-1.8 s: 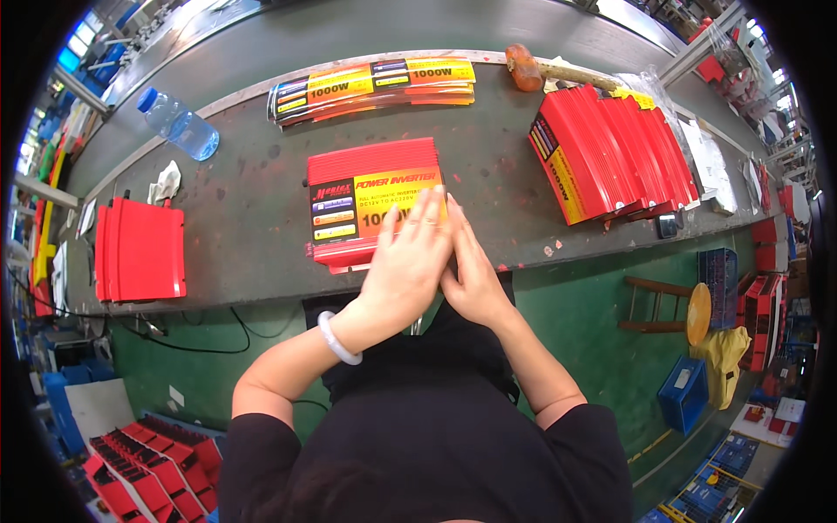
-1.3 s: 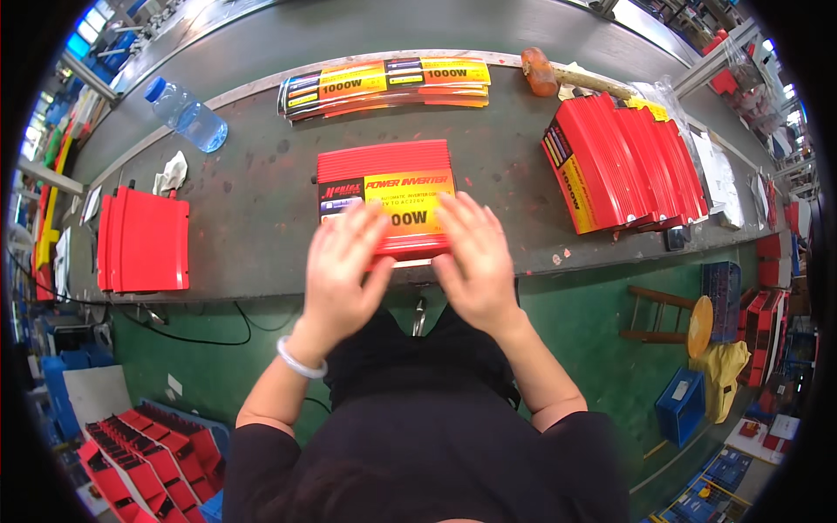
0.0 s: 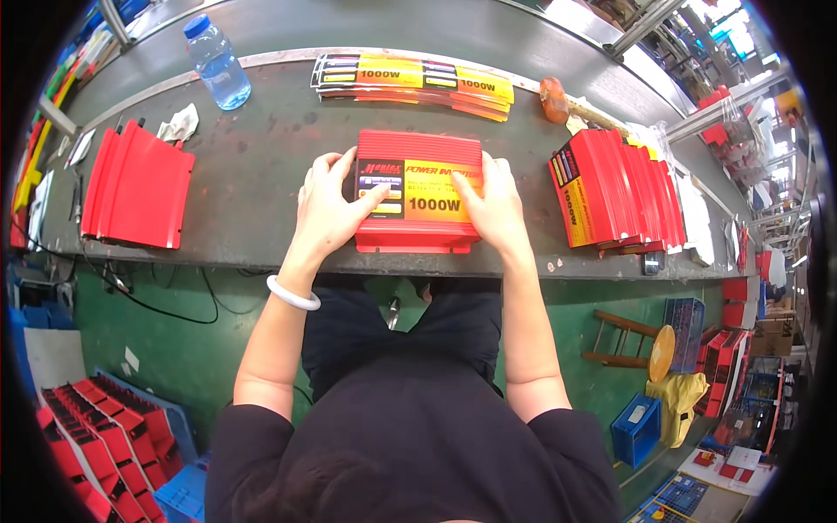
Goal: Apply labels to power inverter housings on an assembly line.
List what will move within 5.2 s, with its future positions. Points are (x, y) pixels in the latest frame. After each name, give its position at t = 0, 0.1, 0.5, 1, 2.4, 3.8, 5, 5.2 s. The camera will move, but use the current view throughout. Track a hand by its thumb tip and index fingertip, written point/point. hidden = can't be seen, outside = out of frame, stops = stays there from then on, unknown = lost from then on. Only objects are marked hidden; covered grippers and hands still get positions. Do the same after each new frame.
red power inverter housing: (418, 191) (419, 192) (419, 191) (418, 192) (549, 178) (559, 181) stops
red power inverter housing: (150, 191) (150, 191) (150, 191) (150, 191) (150, 191) (234, 151) (382, 192) (380, 190)
left hand: (384, 190)/(350, 148) (384, 190)/(351, 150) (382, 190)/(350, 151) (357, 173)/(348, 154) (296, 174)/(268, 140) (200, 197)/(152, 188) (318, 211)/(317, 193) (317, 213)/(318, 197)
right hand: (456, 178)/(480, 156) (467, 174)/(478, 156) (461, 187)/(478, 154) (474, 156)/(484, 149) (545, 227)/(599, 224) (270, 169)/(291, 119) (381, 93)/(386, 76) (389, 80)/(390, 80)

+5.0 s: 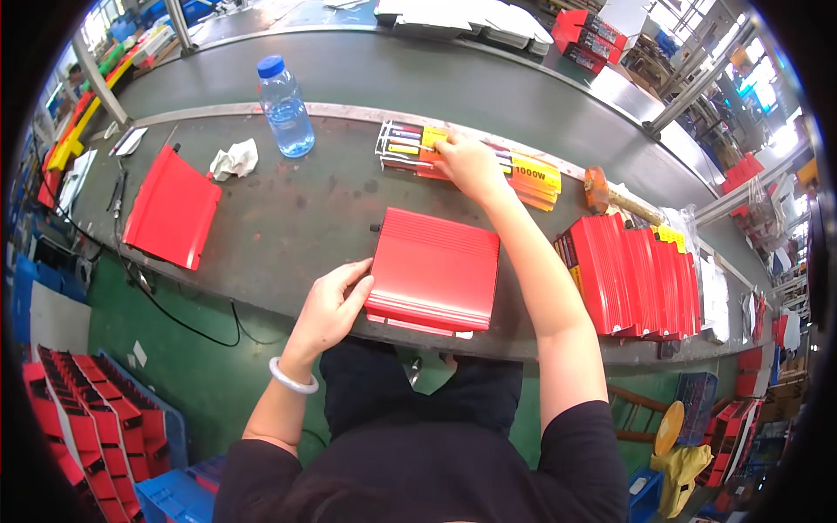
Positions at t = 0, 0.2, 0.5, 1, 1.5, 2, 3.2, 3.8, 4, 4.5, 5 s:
yellow and black 1000W label: (425, 137) (428, 138) (432, 140) (423, 170) (439, 177) (446, 181) (459, 156) (567, 138) (572, 139) (486, 194) (454, 230)
label backing sheet strip: (481, 152) (480, 151) (475, 152) (462, 158) (480, 170) (476, 163) (433, 159) (414, 129) (421, 134) stops
left hand: (369, 279)/(369, 259) (369, 281)/(369, 263) (357, 214)/(359, 201) (389, 213)/(395, 209) (403, 217)/(407, 213) (429, 225)/(430, 222) (406, 172)/(404, 172) (325, 143)/(318, 146) (333, 135)/(318, 104) (380, 167)/(392, 144) (345, 203)/(361, 181)
right hand: (436, 164)/(442, 148) (445, 153)/(446, 152) (464, 152)/(458, 142) (470, 176)/(463, 164) (423, 218)/(424, 201) (446, 224)/(448, 214) (490, 162)/(479, 158) (585, 161)/(570, 145) (582, 166)/(573, 156) (453, 240)/(488, 213) (491, 240)/(485, 236)

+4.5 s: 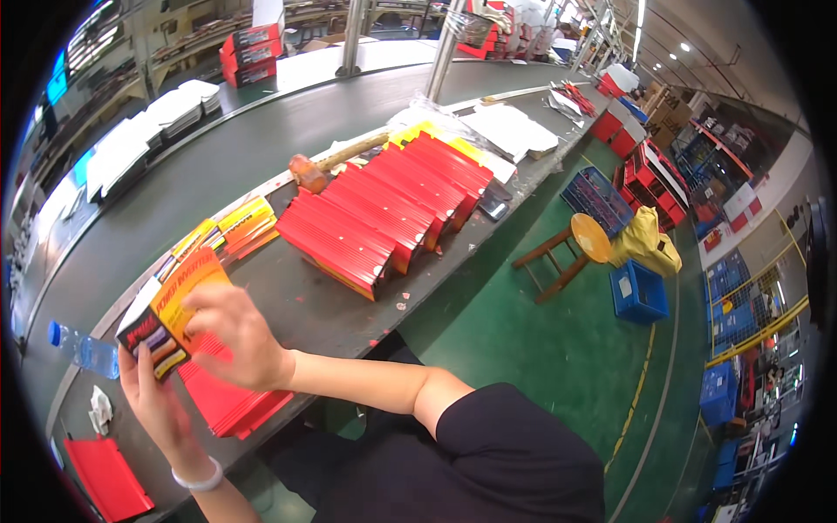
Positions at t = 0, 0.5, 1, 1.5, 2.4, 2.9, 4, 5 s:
yellow and black 1000W label: (175, 311) (185, 351) (201, 335) (216, 351) (241, 371) (237, 366) (245, 369) (249, 365)
left hand: (137, 349)/(133, 325) (144, 391)/(138, 369) (157, 391)/(145, 376) (178, 390)/(174, 382) (202, 398)/(170, 371) (197, 392)/(175, 369) (205, 400)/(171, 380) (212, 393)/(173, 374)
right hand: (198, 355)/(189, 320) (229, 321)/(228, 321) (255, 300)/(255, 295) (268, 321)/(263, 282) (289, 340)/(279, 310) (285, 334)/(280, 304) (294, 332)/(288, 301) unknown

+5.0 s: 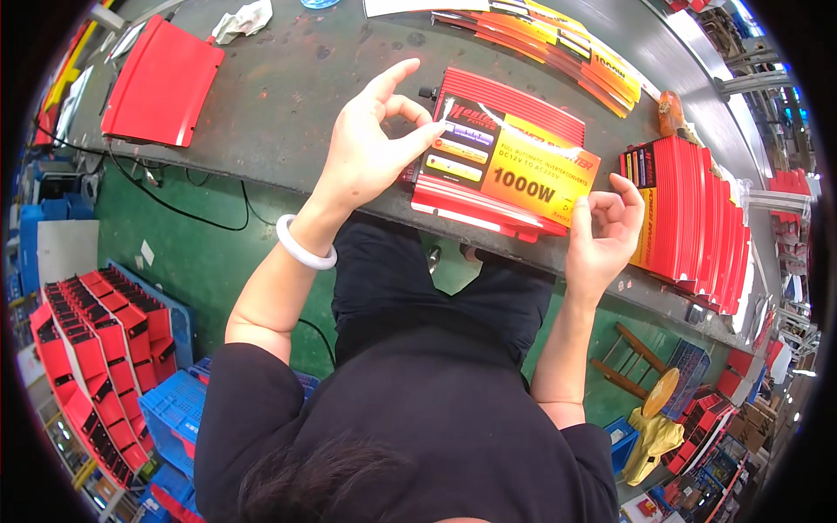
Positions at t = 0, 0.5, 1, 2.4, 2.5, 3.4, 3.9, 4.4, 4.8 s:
left hand: (438, 131)/(412, 66) (436, 132)/(411, 68) (433, 133)/(412, 67) (431, 131)/(409, 69) (431, 131)/(409, 69) (430, 131)/(408, 66) (433, 137)/(408, 55) (482, 196)/(494, 140) (477, 195)/(453, 113)

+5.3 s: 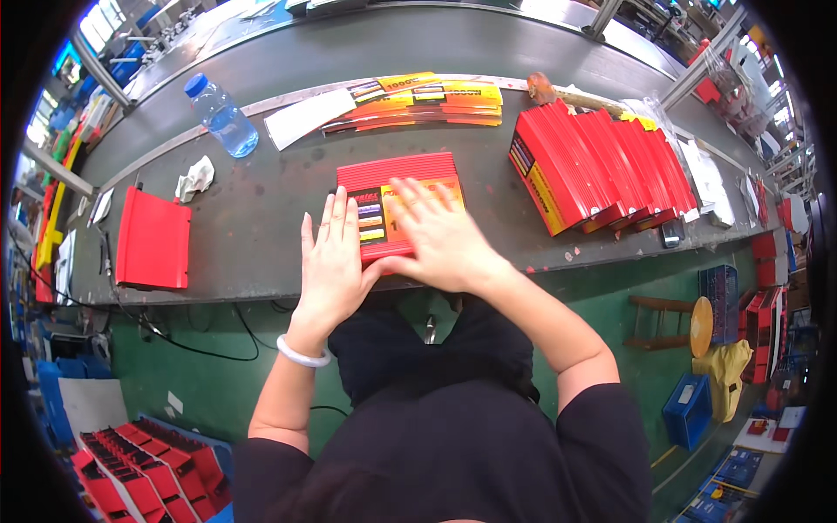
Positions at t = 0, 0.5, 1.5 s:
left hand: (384, 260)/(349, 200) (408, 259)/(383, 193) (441, 252)/(436, 204)
right hand: (385, 263)/(394, 192) (400, 275)/(400, 215) (452, 249)/(464, 200)

